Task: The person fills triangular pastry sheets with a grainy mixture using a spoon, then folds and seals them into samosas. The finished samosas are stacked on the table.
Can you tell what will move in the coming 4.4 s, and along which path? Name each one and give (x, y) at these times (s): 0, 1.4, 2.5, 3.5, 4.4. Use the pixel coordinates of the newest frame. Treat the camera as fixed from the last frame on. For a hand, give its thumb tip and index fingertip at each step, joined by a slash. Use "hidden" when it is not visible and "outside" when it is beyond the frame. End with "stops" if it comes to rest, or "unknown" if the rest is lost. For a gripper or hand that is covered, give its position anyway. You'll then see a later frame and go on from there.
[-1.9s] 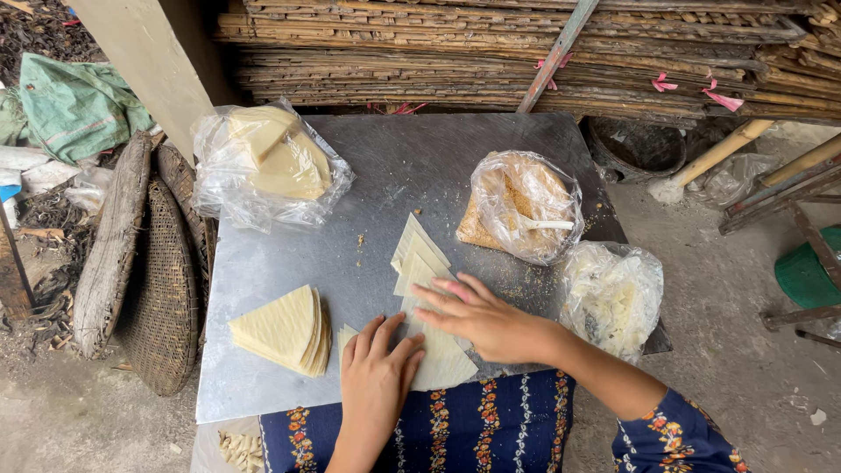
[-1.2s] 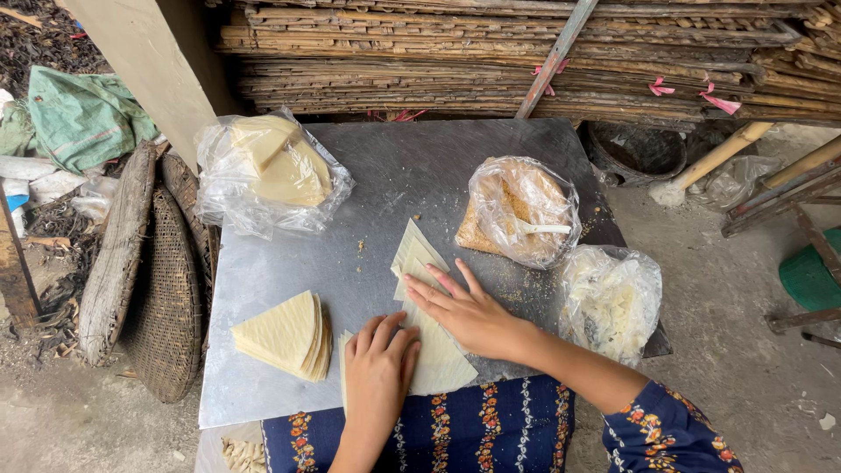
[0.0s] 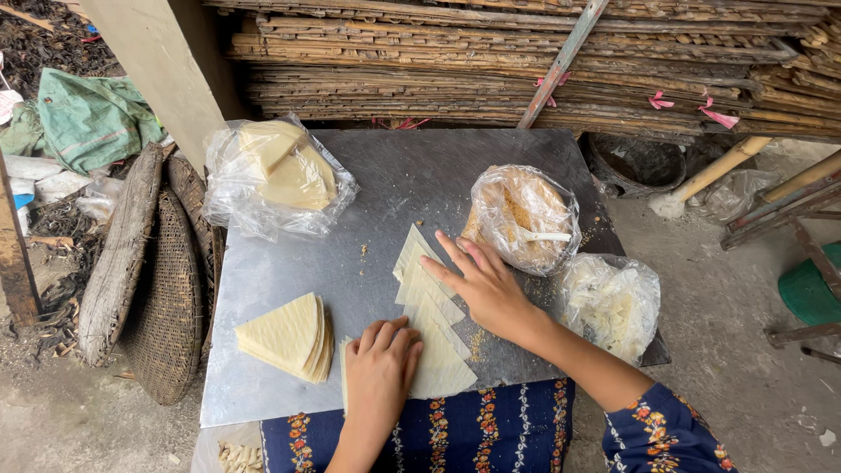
left hand: (419, 345)/(413, 335) (415, 310)/(402, 274) stops
right hand: (477, 285)/(424, 258) (466, 262)/(418, 228) (460, 251)/(426, 229) (466, 258)/(415, 246) (467, 239)/(438, 199)

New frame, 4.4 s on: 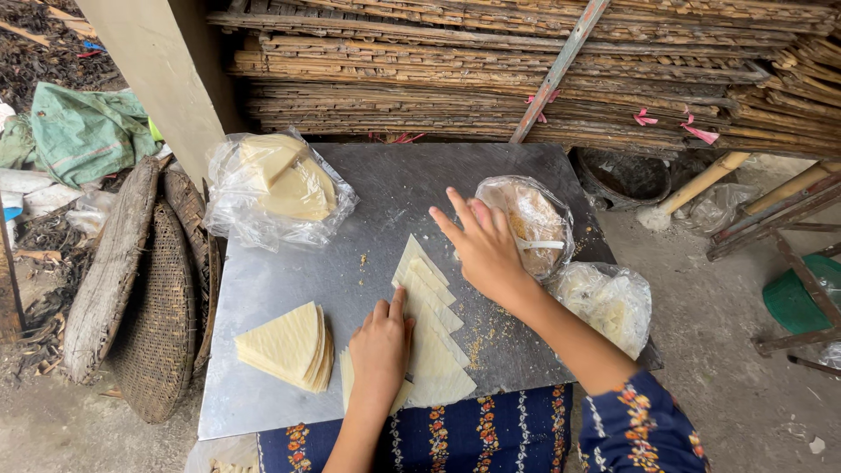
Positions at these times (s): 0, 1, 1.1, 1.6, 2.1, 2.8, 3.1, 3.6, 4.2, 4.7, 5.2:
white plastic spoon: (534, 244) (534, 244) (534, 244) (534, 244) (534, 244) (534, 244) (534, 244) (534, 244) (527, 246) (512, 244) (557, 239)
left hand: (410, 323)/(397, 287) (380, 328)/(387, 298) (383, 328)/(389, 296) (386, 333)/(395, 297) (398, 325)/(397, 299) (398, 323)/(397, 299) (367, 320)/(378, 306) (349, 345)/(360, 332) (407, 414)/(422, 381) (421, 414)/(421, 392) (415, 409)/(414, 400)
right hand: (463, 249)/(434, 211) (556, 347)/(517, 318) (505, 320)/(462, 290) (446, 272)/(413, 250) (450, 253)/(415, 236) (444, 255)/(409, 233) (527, 334)/(508, 304) (613, 403)/(603, 379) (535, 244)/(542, 238) (519, 248)/(508, 243) (587, 255)/(573, 246)

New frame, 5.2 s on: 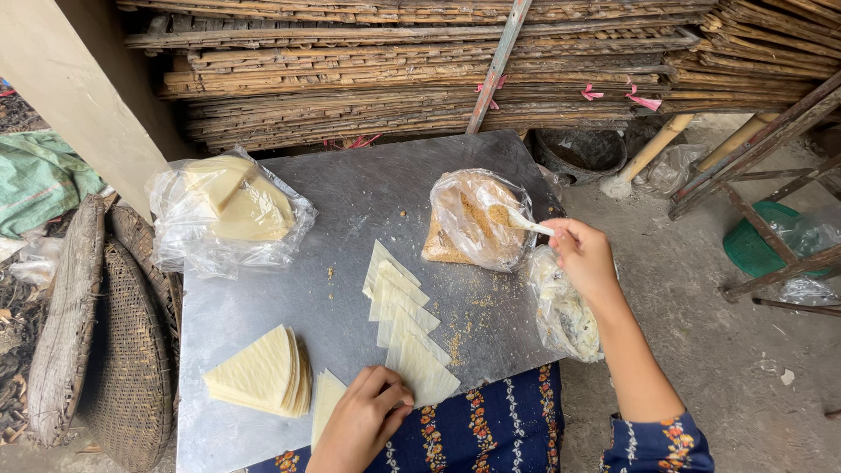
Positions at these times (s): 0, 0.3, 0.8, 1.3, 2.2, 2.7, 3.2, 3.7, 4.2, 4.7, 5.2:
white plastic spoon: (523, 222) (468, 336) (435, 375) (531, 242) (495, 236) stops
triangular pastry sheet: (423, 374) (423, 374) (423, 375) (428, 377) (425, 378) (422, 381) (418, 368) (414, 364) (410, 359) (410, 354) (407, 348)
left hand: (408, 411)/(406, 403) (412, 407)/(407, 402) (410, 406)/(403, 400) (421, 407)/(420, 376) (423, 408)/(418, 396) (418, 401)/(412, 395) (415, 377)/(411, 370) (413, 379)/(408, 374) (410, 378)/(405, 369) (407, 374)/(403, 360) (409, 369)/(404, 353)
right hand: (555, 233)/(540, 227) (506, 338)/(488, 331) (475, 392)/(467, 375) (564, 261)/(557, 250) (444, 411)/(443, 380) (428, 418)/(431, 384) (423, 370)/(423, 362) (422, 376)/(421, 365) (418, 381)/(417, 365) (418, 374)/(414, 357) (422, 363)/(409, 344)

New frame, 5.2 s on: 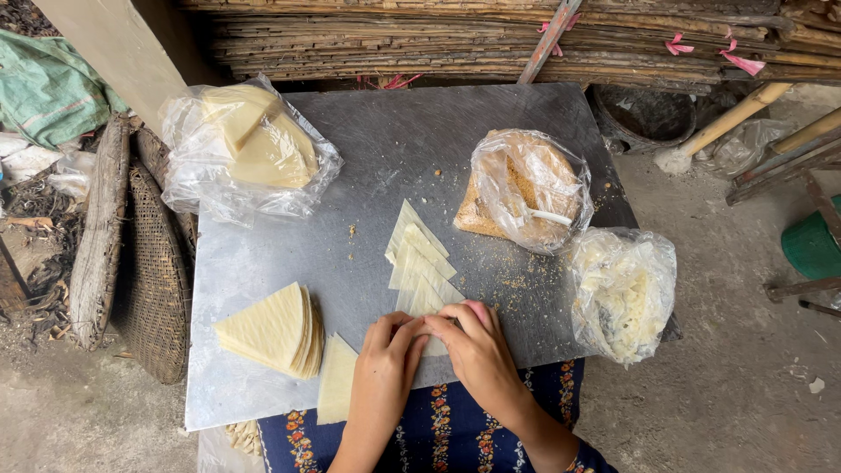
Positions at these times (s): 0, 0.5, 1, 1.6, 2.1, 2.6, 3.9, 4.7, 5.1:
white plastic spoon: (541, 214) (541, 214) (541, 214) (541, 214) (541, 214) (541, 214) (576, 208) (458, 326) (462, 319)
triangular pastry sheet: (426, 325) (426, 317) (423, 311) (427, 287) (179, 463) hidden hidden hidden hidden
left hand: (424, 339)/(421, 321) (422, 334)/(420, 315) (427, 337)/(423, 311) (421, 302)/(414, 281) (187, 463)/(177, 455) (203, 430)/(186, 425) (419, 336)/(412, 336) (415, 351)/(417, 338) (419, 345)/(418, 335)
right hand: (438, 334)/(427, 314) (433, 330)/(429, 307) (431, 320)/(427, 299) (461, 327)/(461, 304) (500, 315)/(498, 300) (555, 286)/(553, 276) (611, 221)/(597, 211) (505, 338)/(490, 324) (508, 335)/(493, 323)

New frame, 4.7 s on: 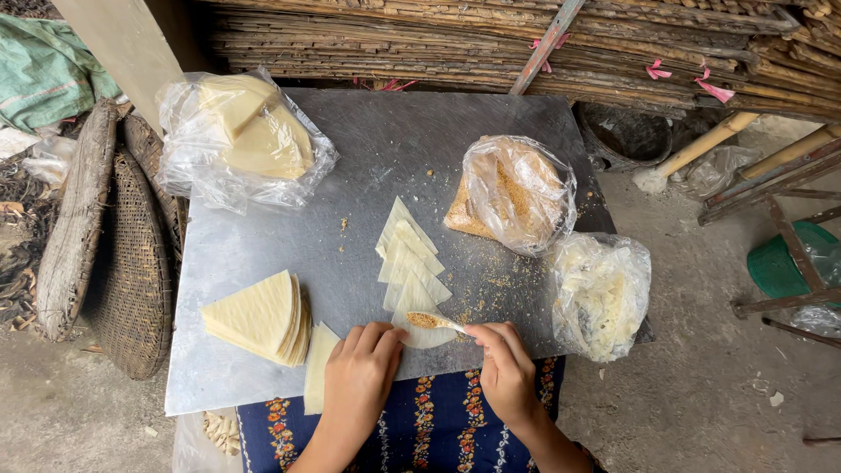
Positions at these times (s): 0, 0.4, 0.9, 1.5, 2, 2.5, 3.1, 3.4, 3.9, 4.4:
white plastic spoon: (443, 323) (447, 317) (475, 302) (527, 218) stops
triangular pastry sheet: (423, 323) (425, 323) (427, 323) (425, 321) (422, 322) (419, 318) (416, 311) stops
left hand: (399, 347)/(401, 335) (403, 341)/(403, 331) (416, 343)/(417, 318) (414, 350)/(416, 335) (416, 354)/(414, 340) (410, 323)/(406, 320) (414, 326)/(412, 317) (416, 327)/(411, 318) (415, 325)/(410, 315) (413, 328)/(407, 322)
right hand: (487, 338)/(474, 324) (490, 336)/(476, 323) (514, 314)/(500, 306) (502, 286)/(510, 276) (437, 345)/(441, 335) (425, 323)/(424, 315) (423, 329)/(425, 317) (425, 317)/(422, 310) (420, 324)/(424, 312) (436, 308)/(404, 300)

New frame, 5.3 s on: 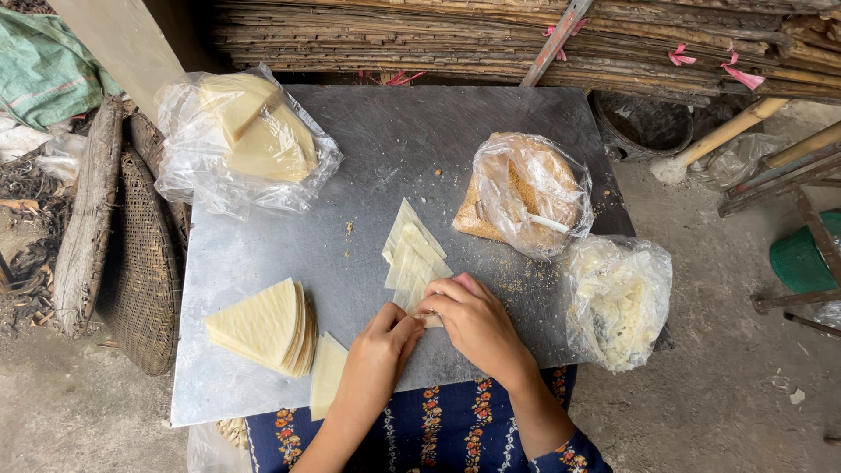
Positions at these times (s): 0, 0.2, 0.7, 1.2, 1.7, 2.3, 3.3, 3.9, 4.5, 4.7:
triangular pastry sheet: (424, 317) (425, 317) (425, 313) (425, 308) (422, 309) (418, 305) (419, 296) (419, 289) (417, 269) (423, 262)
left hand: (423, 332)/(418, 325) (423, 331)/(418, 324) (423, 328)/(417, 322) (422, 323)/(417, 316) (421, 320)/(417, 312) (411, 319)/(416, 301) (414, 314)/(415, 291) (416, 315)/(414, 283) (416, 300)/(412, 267) (414, 277)/(404, 247)
right hand: (442, 311)/(424, 305) (440, 316)/(422, 303) (469, 297)/(454, 288) (554, 204)/(551, 188) (430, 326)/(427, 300) (427, 318)/(425, 304) (433, 309)/(425, 287) (427, 298)/(421, 278) (437, 290)/(424, 259) (456, 289)/(446, 259)

